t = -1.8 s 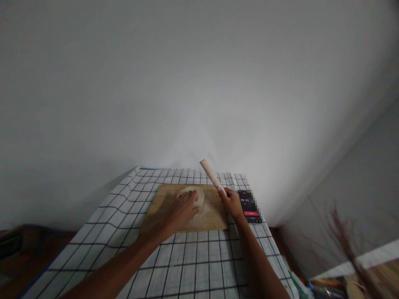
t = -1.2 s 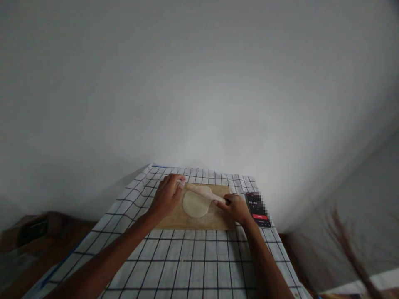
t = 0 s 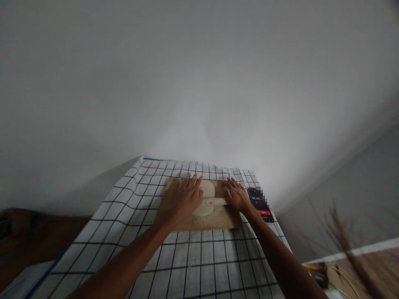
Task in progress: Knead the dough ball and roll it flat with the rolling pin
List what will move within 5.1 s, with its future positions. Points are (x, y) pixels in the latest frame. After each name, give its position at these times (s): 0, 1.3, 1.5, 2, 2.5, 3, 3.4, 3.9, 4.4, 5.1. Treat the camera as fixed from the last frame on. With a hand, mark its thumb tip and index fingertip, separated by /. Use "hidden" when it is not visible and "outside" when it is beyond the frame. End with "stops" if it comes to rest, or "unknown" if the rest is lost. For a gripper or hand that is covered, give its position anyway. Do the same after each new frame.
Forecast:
wooden rolling pin: (211, 201) (205, 196) (209, 200) (211, 208) (210, 195) (212, 196) (211, 205) (210, 202) (214, 195) (204, 206)
left hand: (200, 191)/(203, 179) (197, 184)/(197, 177) (200, 192)/(202, 182) (205, 209)/(206, 194) (204, 176)/(206, 174) (202, 184)/(206, 175) (200, 218)/(205, 199) (199, 200)/(202, 185) (206, 179)/(210, 173) (195, 220)/(198, 198)
right hand: (226, 189)/(223, 183) (215, 179)/(214, 176) (221, 186)/(219, 181) (227, 204)/(222, 195) (223, 190)/(221, 187) (228, 191)/(224, 187) (227, 193)/(223, 190) (226, 193)/(222, 190) (229, 191)/(224, 188) (218, 194)/(222, 204)

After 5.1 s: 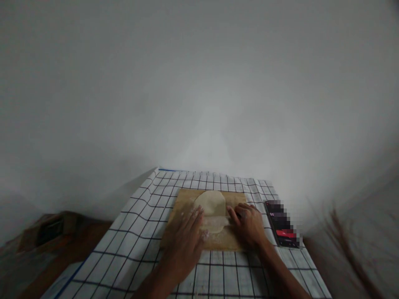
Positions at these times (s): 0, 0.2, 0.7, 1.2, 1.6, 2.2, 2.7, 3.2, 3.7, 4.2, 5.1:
wooden rolling pin: (214, 221) (213, 216) (220, 204) (216, 210) (219, 222) (223, 206) (224, 203) (216, 219) (218, 216) (232, 204) (226, 221)
left hand: (205, 236)/(207, 212) (203, 216)/(207, 200) (214, 187)/(216, 179) (206, 208)/(208, 192) (207, 254)/(211, 227) (220, 188)/(222, 186) (222, 184)/(224, 182) (199, 222)/(205, 204) (211, 202)/(217, 190) (245, 181)/(243, 182) (215, 228)/(222, 210)
right hand: (230, 208)/(234, 219) (230, 205)/(232, 214) (243, 206)/(235, 198) (238, 206)/(232, 200) (236, 206)/(233, 202) (231, 216)/(229, 205) (235, 208)/(230, 204) (232, 211)/(227, 210) (225, 235)/(223, 208) (238, 212)/(240, 201) (231, 234)/(234, 203)

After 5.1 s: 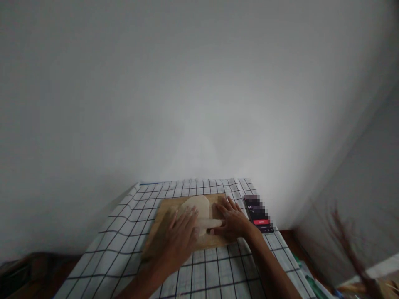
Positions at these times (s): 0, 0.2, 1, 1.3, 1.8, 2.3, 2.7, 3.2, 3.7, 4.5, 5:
wooden rolling pin: (207, 223) (205, 226) (203, 208) (200, 205) (215, 189) (218, 193) (218, 192) (219, 192) (200, 203) (207, 213) (204, 232)
left hand: (196, 232)/(201, 213) (191, 251)/(196, 228) unknown
right hand: (212, 234)/(216, 205) (214, 232)/(212, 216) (212, 211)/(216, 206) (213, 211)/(215, 205) (223, 200)/(224, 199) (224, 202)/(226, 201) (224, 201)/(226, 200) (225, 199)/(226, 200) (216, 211)/(220, 211) (218, 197)/(217, 196) (219, 230)/(214, 219)

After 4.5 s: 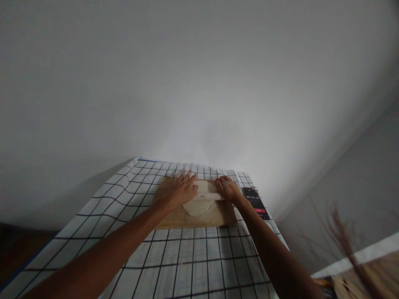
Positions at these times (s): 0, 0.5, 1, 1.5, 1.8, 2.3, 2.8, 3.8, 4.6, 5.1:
wooden rolling pin: (206, 196) (205, 210) (202, 215) (204, 204) (203, 210) (200, 197) (199, 195) (198, 214) (196, 187) (199, 191)
left hand: (194, 186)/(197, 176) (195, 205)/(199, 191) (190, 216)/(197, 200) (193, 195)/(197, 184) (193, 204)/(196, 191) (191, 191)/(193, 183) (188, 186)/(190, 180) (184, 220)/(189, 207) unknown
right hand: (220, 182)/(217, 182) (221, 210)/(216, 200) (217, 215)/(213, 206) (218, 196)/(216, 191) (218, 207)/(214, 200) (209, 181)/(208, 179) (209, 177)/(209, 177) (210, 220)/(214, 213) (205, 176)/(204, 177) (212, 184)/(209, 181)

